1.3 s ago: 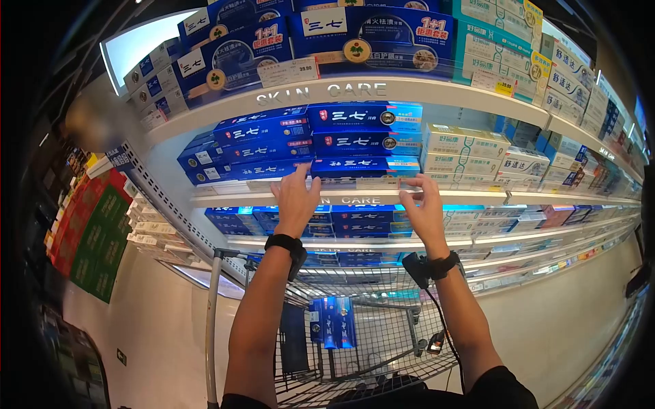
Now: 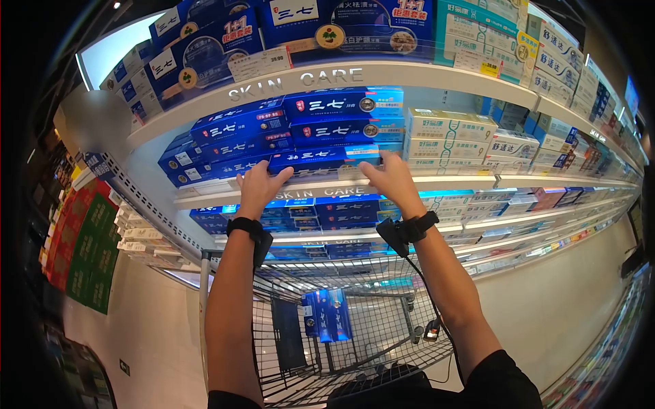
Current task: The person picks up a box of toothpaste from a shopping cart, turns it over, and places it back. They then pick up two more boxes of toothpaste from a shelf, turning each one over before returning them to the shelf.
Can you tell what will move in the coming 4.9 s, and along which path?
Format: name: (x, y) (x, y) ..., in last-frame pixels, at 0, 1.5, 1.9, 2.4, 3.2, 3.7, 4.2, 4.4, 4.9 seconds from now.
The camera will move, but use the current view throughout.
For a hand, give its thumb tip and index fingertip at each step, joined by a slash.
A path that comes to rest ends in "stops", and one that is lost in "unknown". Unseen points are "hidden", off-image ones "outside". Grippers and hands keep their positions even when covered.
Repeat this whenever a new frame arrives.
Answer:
long blue toothpaste box: (323, 158) (354, 325) (412, 355) (465, 375) (471, 384) (468, 385) (490, 378) (509, 369) (491, 393)
left hand: (292, 170)/(273, 174) (278, 317)/(294, 309) (327, 349)/(348, 338) (400, 387)/(413, 364) (405, 401)/(405, 369) (390, 403)/(396, 375) (447, 392)/(438, 368) (457, 393)/(442, 362) outside/(395, 382)
right hand: (363, 165)/(373, 161) (416, 324)/(426, 293) (469, 341)/(468, 325) (523, 341)/(508, 342) (522, 357)/(516, 342) (507, 380)/(515, 347) (520, 371)/(518, 346) (539, 362)/(538, 331) (512, 386)/(533, 355)

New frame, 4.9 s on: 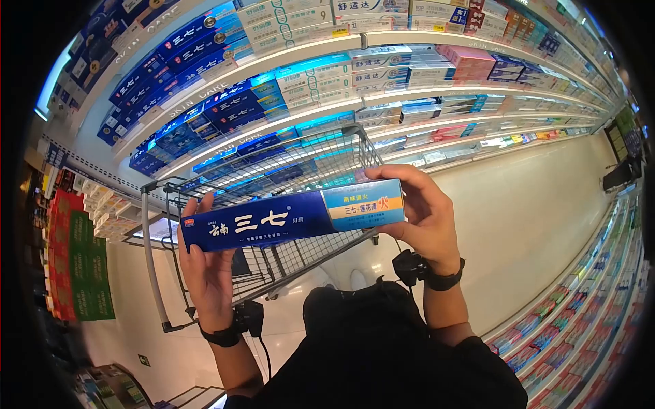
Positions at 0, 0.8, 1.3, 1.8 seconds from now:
long blue toothpaste box: (293, 216) (272, 232) (290, 214) (347, 194)
left hand: (189, 243)/(192, 202) (184, 263)/(192, 232) (194, 250)/(210, 229) (222, 228)/(243, 197)
right hand: (377, 231)/(380, 171) (357, 227)/(358, 170) (377, 226)/(382, 156) (437, 213)/(432, 151)

